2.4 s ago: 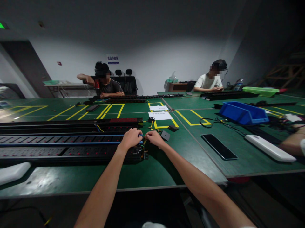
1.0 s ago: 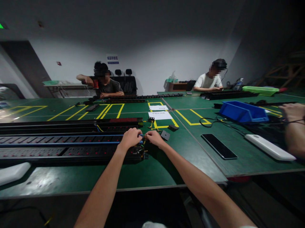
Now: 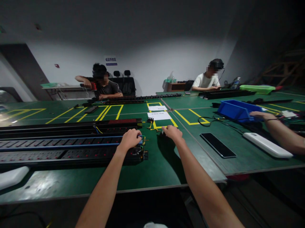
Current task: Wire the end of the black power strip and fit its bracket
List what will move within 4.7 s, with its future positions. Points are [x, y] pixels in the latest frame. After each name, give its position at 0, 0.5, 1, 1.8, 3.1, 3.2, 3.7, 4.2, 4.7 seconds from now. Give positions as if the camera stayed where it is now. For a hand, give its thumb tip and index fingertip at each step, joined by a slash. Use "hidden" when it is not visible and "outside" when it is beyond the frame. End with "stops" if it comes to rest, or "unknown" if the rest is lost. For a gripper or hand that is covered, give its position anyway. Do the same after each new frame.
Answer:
small gray metal bracket: [164, 134] [160, 137] [158, 135] [155, 139] [151, 141] [151, 141] [149, 141] stops
right hand: [163, 128]/[166, 131] [158, 131]/[161, 132] [156, 131]/[157, 130] [152, 136]/[150, 136] [144, 135]/[148, 139] [145, 133]/[148, 138] [145, 134]/[147, 140] stops

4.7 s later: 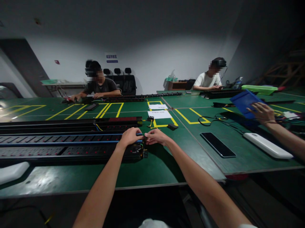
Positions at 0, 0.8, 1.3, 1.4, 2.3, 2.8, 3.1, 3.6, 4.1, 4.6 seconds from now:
small gray metal bracket: [148, 139] [148, 139] [148, 139] [148, 139] [148, 139] [148, 139] [148, 139] [148, 139] [153, 134] hidden
right hand: [143, 134]/[146, 138] [144, 134]/[146, 138] [144, 134]/[147, 137] [144, 134]/[147, 137] [143, 134]/[147, 137] [144, 134]/[147, 137] [143, 134]/[147, 137] [143, 134]/[147, 137] [148, 129]/[151, 133] [203, 138]/[210, 134]

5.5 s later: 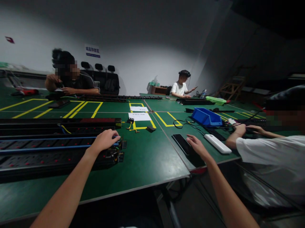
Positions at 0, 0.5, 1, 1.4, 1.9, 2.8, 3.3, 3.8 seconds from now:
right hand: [186, 139]/[185, 136] [187, 146]/[184, 138] [191, 144]/[187, 137] [192, 142]/[188, 138] [191, 142]/[187, 139] [179, 143]/[185, 136] [171, 138]/[175, 131] [148, 131]/[146, 128]

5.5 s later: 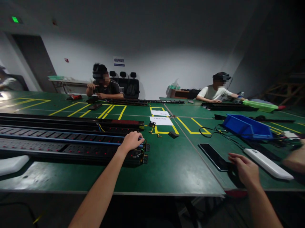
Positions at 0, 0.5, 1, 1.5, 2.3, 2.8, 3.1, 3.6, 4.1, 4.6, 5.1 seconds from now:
right hand: [233, 157]/[228, 155] [187, 132]/[183, 131] [160, 138]/[158, 135] [160, 138]/[160, 135] stops

